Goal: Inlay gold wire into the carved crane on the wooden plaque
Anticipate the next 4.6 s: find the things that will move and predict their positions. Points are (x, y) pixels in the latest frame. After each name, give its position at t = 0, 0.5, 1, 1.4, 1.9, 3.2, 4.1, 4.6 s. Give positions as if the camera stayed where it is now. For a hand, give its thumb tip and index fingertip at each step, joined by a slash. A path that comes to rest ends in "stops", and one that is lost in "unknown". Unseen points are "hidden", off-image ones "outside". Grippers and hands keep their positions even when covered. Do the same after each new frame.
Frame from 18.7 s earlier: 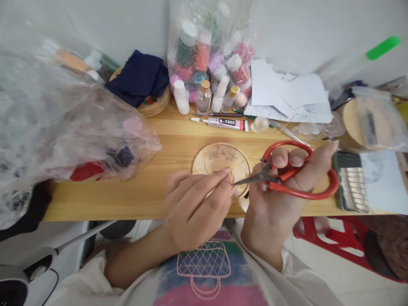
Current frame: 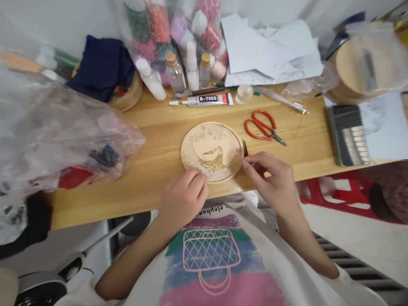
B-7000 glue tube: (208, 99) (208, 99) (208, 99) (208, 99) (208, 99) (208, 99) (208, 99) (193, 100)
round wooden crane plaque: (212, 152) (212, 152) (212, 152) (212, 152) (212, 152) (212, 152) (212, 155) (195, 143)
left hand: (203, 178)/(205, 182) (213, 179)/(213, 182) (213, 179)/(213, 183) (215, 180)/(214, 183) (208, 181)/(207, 183) (213, 187)/(219, 181) (207, 185)/(212, 188) (200, 172)/(202, 176)
right hand: (245, 163)/(242, 165) (224, 179)/(219, 180) (223, 179)/(217, 179) (222, 178)/(218, 178) (224, 176)/(224, 179) (233, 179)/(228, 176) (243, 136)/(237, 138) (209, 98)/(205, 99)

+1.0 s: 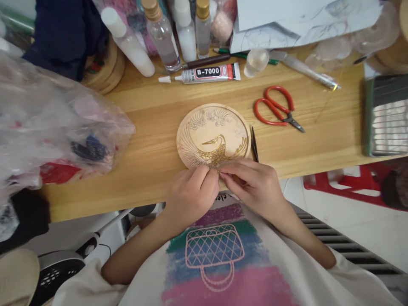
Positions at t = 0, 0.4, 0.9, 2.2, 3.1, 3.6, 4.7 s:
B-7000 glue tube: (208, 73) (208, 73) (208, 73) (208, 73) (208, 73) (188, 75) (224, 193)
small white glue cap: (164, 79) (164, 79) (164, 79) (164, 79) (164, 79) (164, 79) (163, 189)
round wooden crane plaque: (214, 139) (214, 139) (214, 139) (214, 139) (212, 145) (193, 130) (187, 126)
left hand: (213, 174)/(214, 177) (215, 175)/(214, 178) (208, 176)/(207, 177) (214, 182)/(220, 175) (207, 181)/(212, 183) (199, 166)/(201, 170) (192, 226)/(198, 200)
right hand: (224, 174)/(218, 174) (224, 173)/(219, 172) (226, 171)/(226, 172) (237, 174)/(230, 170) (253, 122)/(244, 125) (209, 70)/(203, 72) (270, 257)/(235, 195)

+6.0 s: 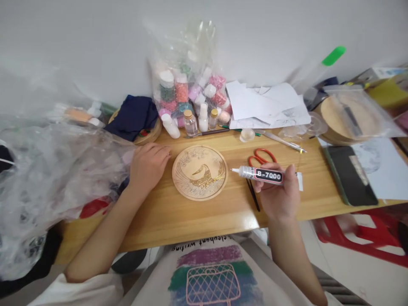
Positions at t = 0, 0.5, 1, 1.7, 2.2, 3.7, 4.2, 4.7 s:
B-7000 glue tube: (268, 176) (267, 185) (270, 176) (251, 181) stops
left hand: (170, 154)/(173, 153) (195, 200)/(194, 205) (239, 233)/(239, 206) (241, 233)/(242, 200) stops
right hand: (294, 162)/(263, 169) (282, 170)/(262, 178) (275, 164)/(263, 171) (243, 167)/(242, 176) stops

